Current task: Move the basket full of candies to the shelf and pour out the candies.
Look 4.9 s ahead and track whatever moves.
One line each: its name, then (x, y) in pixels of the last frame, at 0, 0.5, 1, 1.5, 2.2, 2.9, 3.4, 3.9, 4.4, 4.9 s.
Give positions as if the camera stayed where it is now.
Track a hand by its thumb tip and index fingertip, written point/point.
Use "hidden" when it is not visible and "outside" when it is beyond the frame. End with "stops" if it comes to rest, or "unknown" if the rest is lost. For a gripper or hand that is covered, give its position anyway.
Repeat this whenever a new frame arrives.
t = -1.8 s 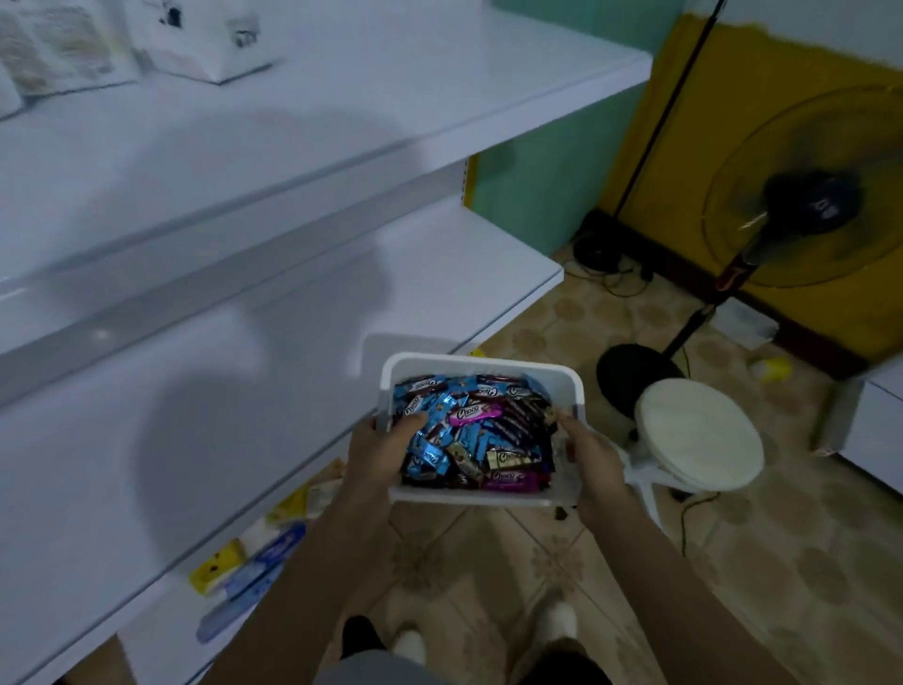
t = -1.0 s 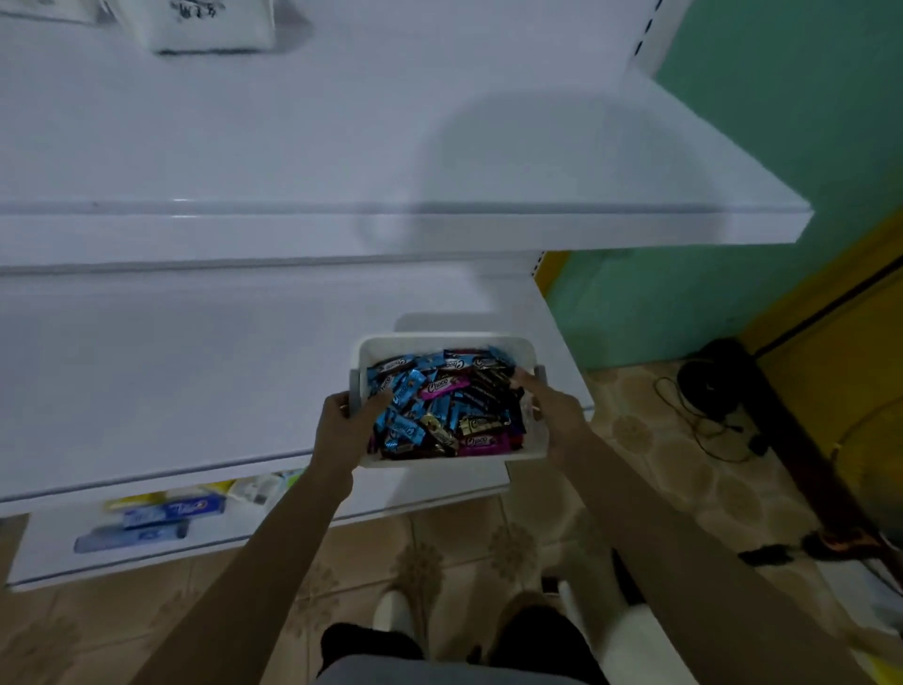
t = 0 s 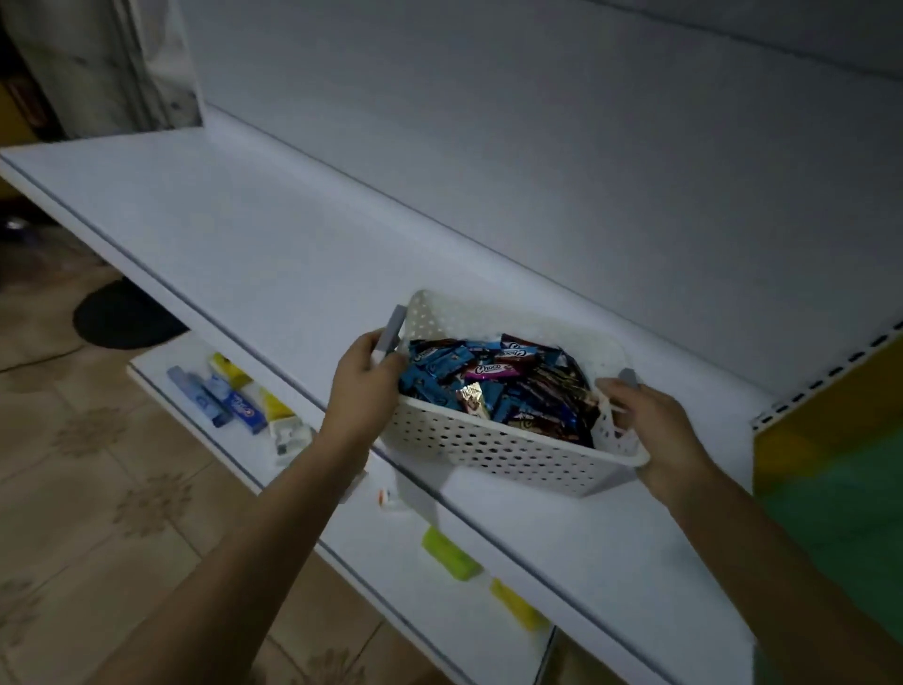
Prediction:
white perforated plastic basket: (508, 403) (505, 398) (506, 397) (520, 384) (534, 299) (526, 294) (501, 246) (498, 227) (636, 316) (728, 417)
heap of assorted wrapped candies: (497, 387) (501, 387) (500, 377) (515, 373) (514, 291) (502, 310) (491, 329) (475, 324) stops
left hand: (398, 346)/(403, 332) (394, 349)/(406, 329) (405, 346)/(416, 339) (416, 327)/(424, 329) (442, 242)/(443, 256) (508, 348)/(465, 256) (506, 336)/(458, 257) (498, 335)/(451, 262) (477, 357)/(478, 267) (588, 355)/(596, 303)
right hand: (594, 385)/(587, 388) (598, 387)/(592, 389) (605, 390)/(609, 408) (603, 403)/(606, 411) (602, 271)/(571, 288) (589, 286)/(624, 257) (536, 275)/(588, 221) (511, 274)/(570, 190) (674, 359)/(757, 368) (776, 475)/(778, 527)

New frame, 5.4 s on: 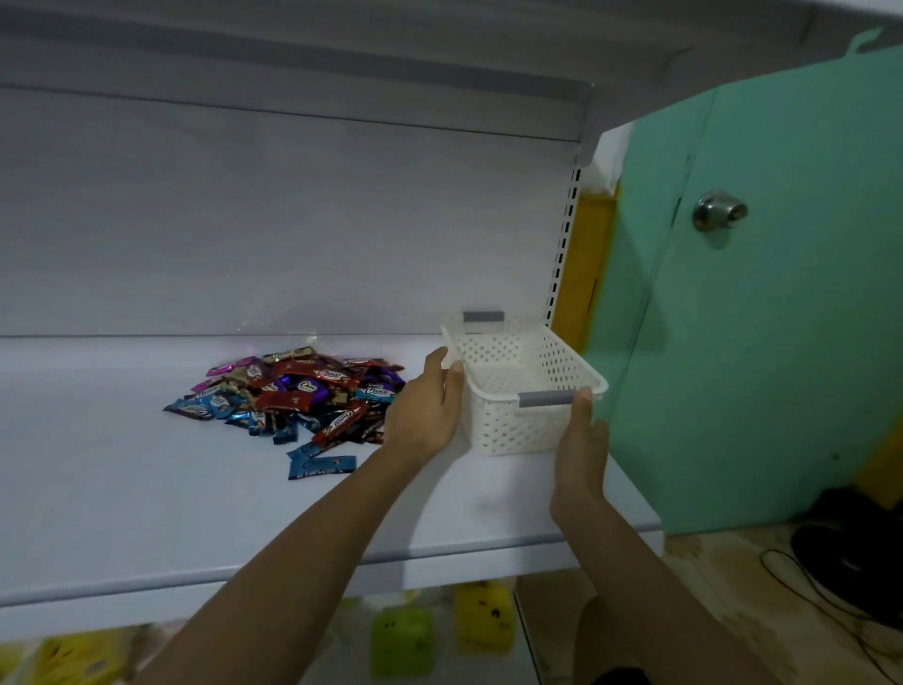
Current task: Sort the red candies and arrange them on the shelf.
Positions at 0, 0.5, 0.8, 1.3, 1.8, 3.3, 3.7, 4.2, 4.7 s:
brown and gold wrapped candy: hidden hidden hidden hidden hidden hidden outside (15, 374) hidden
left hand: (455, 362)/(444, 345) (346, 439)/(299, 373) (266, 429)/(238, 380) (341, 406)/(345, 364) (311, 361)/(320, 343) outside outside outside outside
right hand: (586, 392)/(581, 407) (377, 416)/(374, 393) (317, 399)/(329, 368) (354, 381)/(354, 366) (342, 370)/(353, 366) outside outside outside outside

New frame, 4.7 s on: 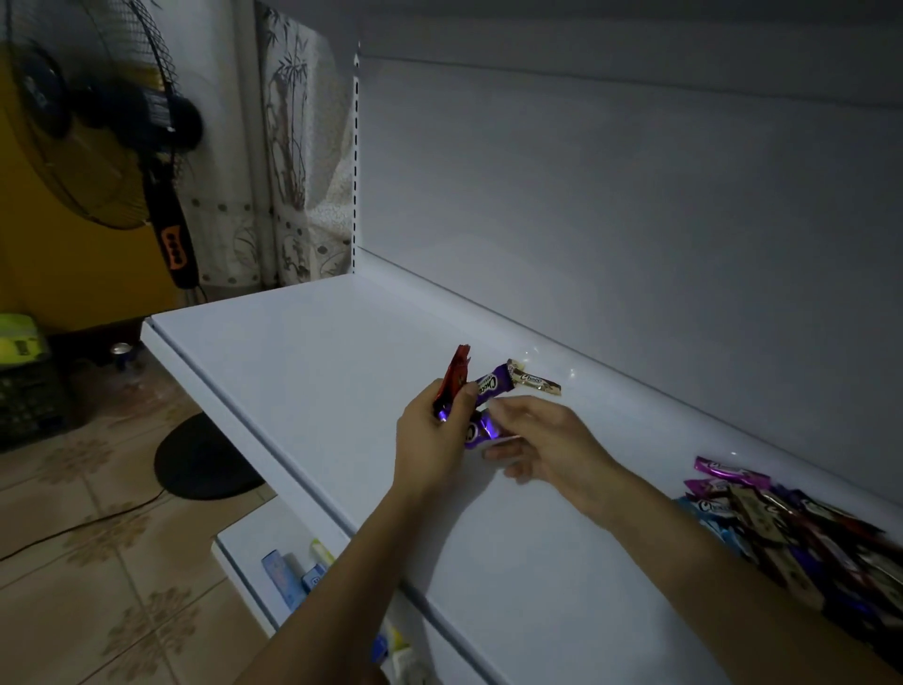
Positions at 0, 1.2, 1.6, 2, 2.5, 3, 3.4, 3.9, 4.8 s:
handful of red and purple candies: (470, 412) (390, 383) (379, 373) (387, 382) (315, 411) (312, 409) (397, 403) (476, 448) (322, 404)
purple wrapped candy: (492, 383) (385, 358) (419, 346) (408, 349) stops
pair of red wrapped candies: (456, 374) (348, 337) (361, 339) (390, 347) (363, 387) (307, 374) stops
red wrapped candy: hidden hidden hidden hidden hidden hidden (382, 387) (375, 370) (364, 343)
left hand: (469, 386)/(480, 403) (353, 342)/(372, 346) (370, 347)/(388, 356) (401, 356)/(411, 366) (316, 382)/(332, 384) (291, 375)/(318, 374) (353, 360)/(387, 346) (462, 415)/(516, 408) (288, 376)/(314, 374)
right hand: (486, 399)/(480, 415) (397, 321)/(399, 362) (426, 345)/(424, 353) (396, 324)/(390, 344) (342, 382)/(352, 385) (320, 345)/(334, 350) (385, 425)/(401, 385) (499, 454)/(492, 449) (362, 345)/(364, 339)

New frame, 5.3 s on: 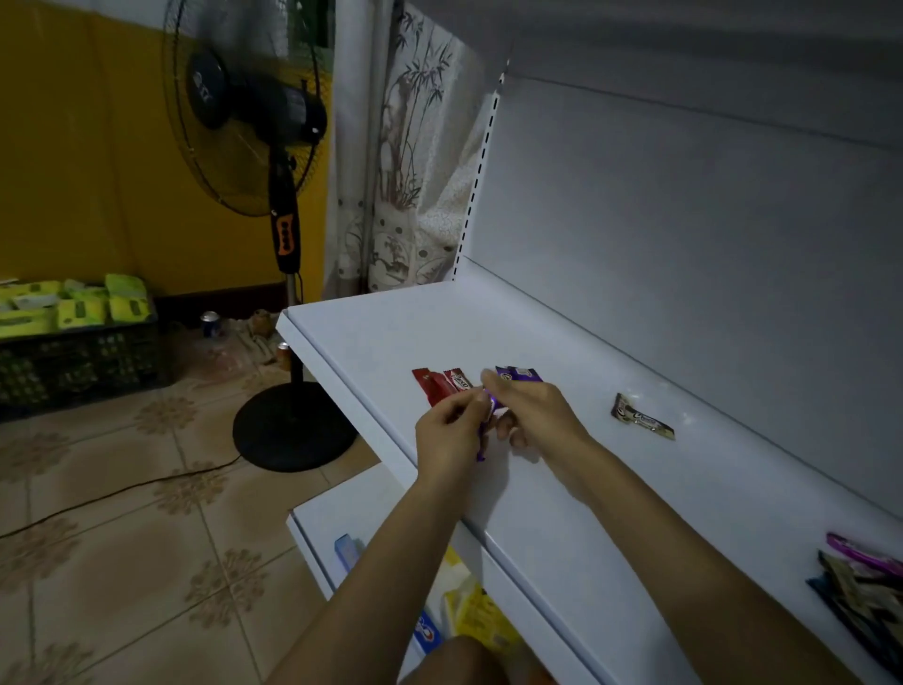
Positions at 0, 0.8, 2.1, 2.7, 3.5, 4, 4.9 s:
handful of red and purple candies: (485, 421) (492, 405) (544, 373) stops
handful of blue and gold candies: hidden hidden hidden hidden hidden outside (686, 536)
gold wrapped candy: hidden hidden hidden hidden hidden outside (706, 424)
left hand: (480, 394)/(492, 390) (493, 413)/(474, 360) (546, 443)/(532, 405) outside outside outside (692, 486)/(688, 493)
right hand: (484, 374)/(479, 401) (510, 389)/(504, 368) (583, 386)/(559, 361) outside outside outside (789, 479)/(780, 481)

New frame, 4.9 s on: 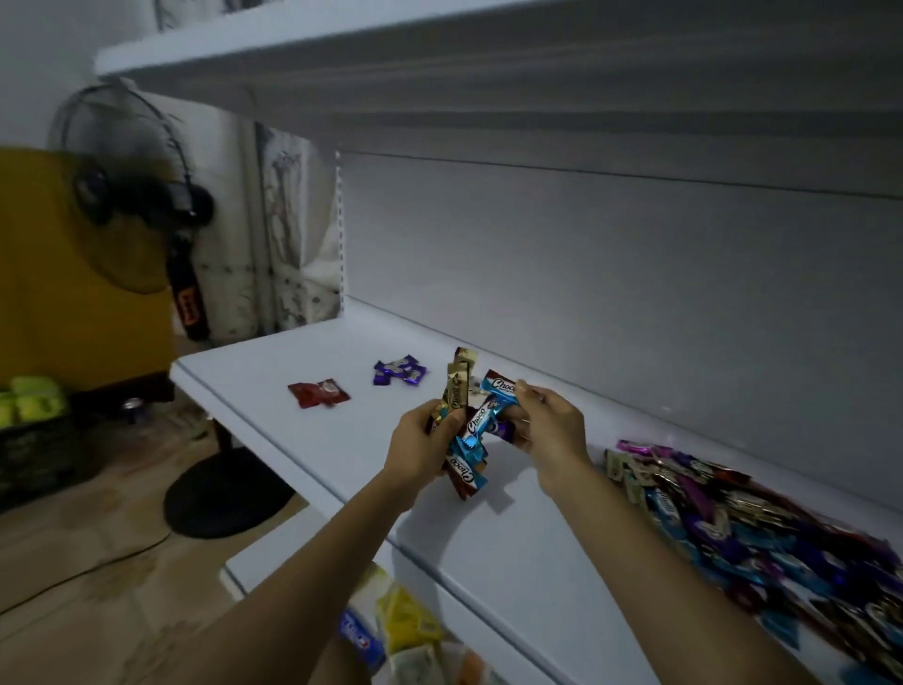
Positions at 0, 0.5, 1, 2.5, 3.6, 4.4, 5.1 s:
handful of blue and gold candies: (464, 445) (431, 435) (432, 441) (428, 435) (439, 454) (434, 443) (434, 440)
blue and brown wrapped candy: (501, 386) (482, 413) stops
blue and brown wrapped candy: (483, 417) (445, 405) (448, 409) hidden hidden (505, 428) (505, 428)
purple wrapped candy: (502, 428) (467, 406) hidden (436, 383) (409, 376) stops
gold wrapped candy: (463, 363) (419, 360) (423, 360) (416, 357) (445, 379) (484, 386) (478, 383)
gold wrapped candy: (456, 387) (414, 380) (418, 383) (413, 381) (433, 393) (433, 387) (490, 386)
left hand: (460, 407)/(464, 415) (419, 396)/(425, 403) (421, 398)/(426, 405) (414, 397)/(422, 404) (435, 410)/(439, 418) (426, 402)/(431, 407) (422, 402)/(423, 403)
right hand: (518, 387)/(512, 389) (504, 414)/(497, 412) (470, 388)/(475, 415) (440, 377)/(430, 381) (439, 392)/(434, 394) (484, 384)/(492, 378) (500, 373)/(494, 375)

